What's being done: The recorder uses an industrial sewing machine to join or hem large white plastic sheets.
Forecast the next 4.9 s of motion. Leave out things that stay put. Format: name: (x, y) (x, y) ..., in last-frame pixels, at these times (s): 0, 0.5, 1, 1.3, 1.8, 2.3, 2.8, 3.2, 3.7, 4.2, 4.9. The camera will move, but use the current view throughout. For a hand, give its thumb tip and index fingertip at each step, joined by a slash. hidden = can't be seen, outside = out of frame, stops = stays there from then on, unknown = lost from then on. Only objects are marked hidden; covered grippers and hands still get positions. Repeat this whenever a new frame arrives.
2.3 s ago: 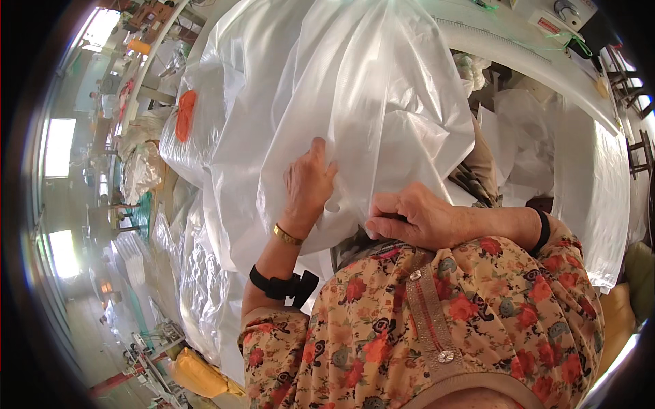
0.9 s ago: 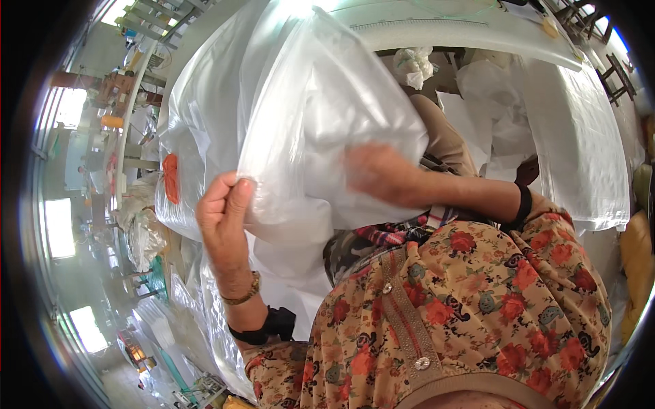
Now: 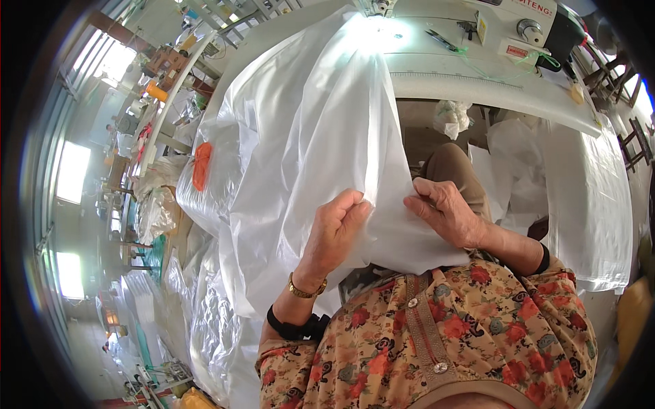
large white plastic sheet: (312, 164) (309, 170) (311, 125) (300, 128) (301, 141) (309, 147) (305, 140) (303, 129) (302, 125) (301, 122) (298, 113)
left hand: (367, 204)/(361, 215) (370, 209)/(365, 216) (311, 179)/(308, 181) (352, 229)/(353, 226) (361, 227)/(363, 218) (408, 219)/(408, 213) (405, 227)/(405, 223) (396, 209)/(396, 206) (392, 158)/(390, 153) (408, 157)/(406, 152) (391, 104)/(388, 99)
right hand: (409, 203)/(425, 204) (375, 268)/(386, 260) (330, 130)/(334, 123) (336, 170)/(333, 152) (378, 49)/(384, 47) (389, 62)/(387, 59) (396, 94)/(394, 70) (386, 80)/(386, 79) (379, 50)/(381, 51) (394, 87)/(392, 85) (377, 49)/(380, 48)

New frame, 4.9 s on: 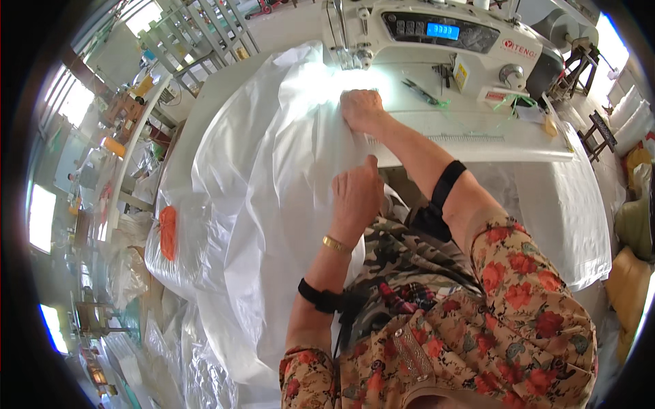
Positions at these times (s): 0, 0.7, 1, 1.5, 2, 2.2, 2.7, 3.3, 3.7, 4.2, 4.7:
large white plastic sheet: (271, 189) (281, 208) (302, 213) (304, 213) (314, 209) (307, 212) (293, 209) (308, 217) (308, 218) (303, 224) (297, 251)
left hand: (372, 175)/(368, 170) (322, 292)/(313, 286) (274, 324)/(279, 318) (257, 318)/(254, 309) (304, 291)/(291, 284) (352, 295)/(345, 289) (301, 272)/(310, 272) (358, 273)/(354, 278) (362, 275)/(366, 283) (366, 274)/(362, 285) (388, 270)/(389, 251)
right hand: (347, 106)/(349, 104) (384, 194)/(386, 182) (392, 213)/(388, 209) (419, 208)/(413, 205) (372, 329)/(373, 309) (365, 348)/(354, 329) (376, 166)/(375, 176) (380, 301)/(392, 291) (375, 307)/(377, 295) (439, 202)/(446, 194) (399, 242)/(401, 233)

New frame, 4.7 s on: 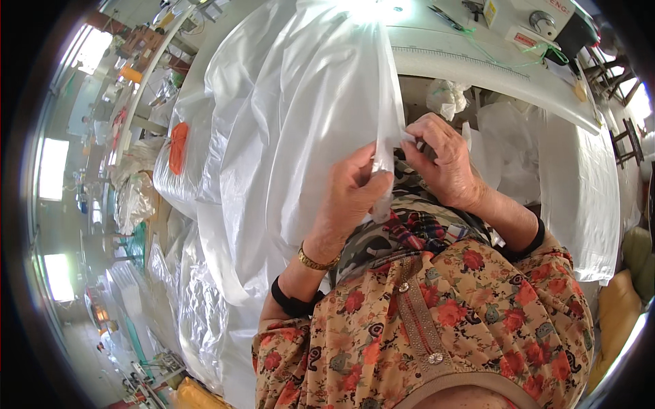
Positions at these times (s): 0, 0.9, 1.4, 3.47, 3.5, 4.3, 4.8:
large white plastic sheet: (292, 138) (277, 158) (287, 101) (285, 99) (285, 100) (276, 99) (277, 102)
left hand: (390, 173)/(394, 155) (369, 144)/(374, 153) (371, 132)/(367, 134) (390, 107)/(381, 112) (391, 102)/(382, 107) (391, 96)/(385, 97) (389, 79)/(382, 86)
right hand: (407, 147)/(410, 134) (379, 169)/(369, 158) (322, 124)/(320, 107) (378, 34)/(376, 32) (379, 32)/(377, 29) (384, 46)/(381, 46) (384, 37)/(380, 34)

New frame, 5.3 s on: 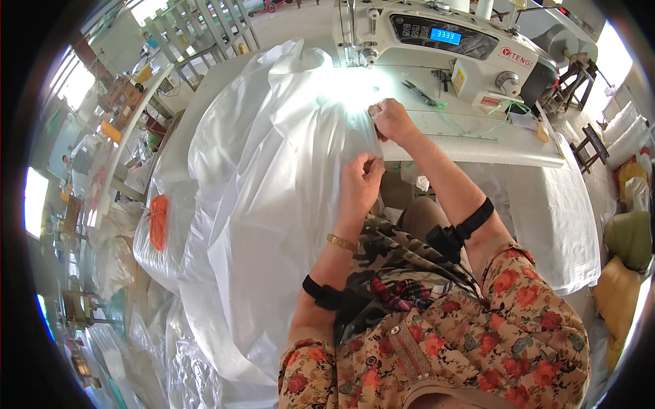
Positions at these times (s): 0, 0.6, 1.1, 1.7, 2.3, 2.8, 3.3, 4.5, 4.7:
left hand: (381, 160)/(378, 166) (381, 163)/(376, 162) (373, 167)/(370, 161) (376, 155)/(363, 157) (359, 150)/(359, 154) (371, 150)/(367, 153) (385, 147)/(382, 152) (383, 158)/(381, 163) (383, 159)/(380, 164)
right hand: (369, 109)/(372, 120) (369, 118)/(367, 131) (372, 137)/(370, 148) (369, 135)/(366, 155) (371, 127)/(367, 142) (356, 99)/(363, 110) (360, 95)/(368, 105) (371, 117)/(371, 114) (369, 115)/(371, 110)

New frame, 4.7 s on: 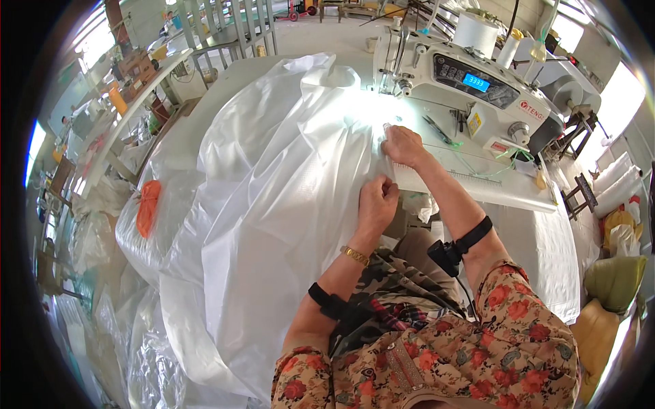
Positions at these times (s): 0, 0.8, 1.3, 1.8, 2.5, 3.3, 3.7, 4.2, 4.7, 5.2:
large white plastic sheet: (271, 204) (267, 214) (270, 215) (270, 202) (269, 199) (222, 160) (247, 189) (261, 172) (247, 162) (251, 165)
left hand: (395, 185)/(391, 190) (400, 182)/(396, 185) (402, 185)/(397, 187) (401, 188)/(396, 191) (388, 259)/(379, 256) (190, 221)/(182, 215) (349, 229)/(339, 223) (339, 204)/(333, 194) (333, 237)/(329, 223) (343, 184)/(340, 174)
right hand: (386, 142)/(387, 137) (390, 127)/(389, 125) (392, 126)/(391, 122) (391, 139)/(388, 139) (383, 139)/(381, 142) (375, 141)/(373, 140) (377, 134)/(374, 137) (377, 142)/(375, 140) (379, 141)/(379, 141) (374, 134)/(376, 136)

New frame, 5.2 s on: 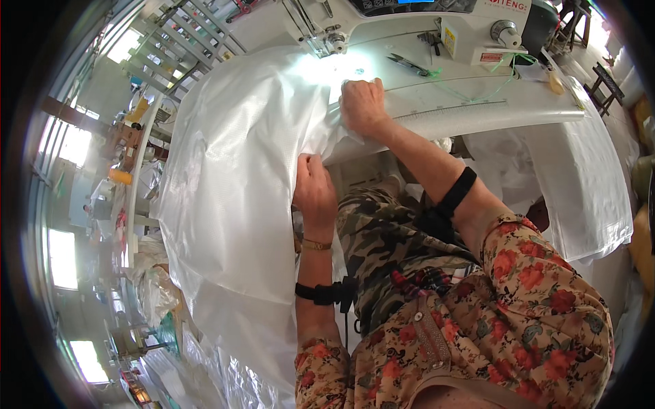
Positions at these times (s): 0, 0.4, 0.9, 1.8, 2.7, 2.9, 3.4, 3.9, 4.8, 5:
large white plastic sheet: (235, 189) (239, 187) (240, 186) (221, 190) (239, 190) (240, 190) (241, 186) (233, 192) stops
left hand: (326, 167)/(319, 158) (338, 171)/(334, 167) (316, 167)/(310, 155) (274, 162)/(277, 153) (323, 176)/(325, 168) (323, 172)/(323, 166) (330, 149)/(326, 155) (319, 122)/(317, 123) (330, 128)/(329, 126) (332, 127)/(330, 126)
right hand: (343, 99)/(347, 99) (340, 100)/(344, 101) (340, 116)/(354, 106) (343, 135)/(348, 134) (326, 192)/(340, 196) (335, 178)/(346, 182) (334, 189)/(341, 182) (345, 122)/(362, 120) (356, 118)/(358, 123) (358, 111)/(358, 117)

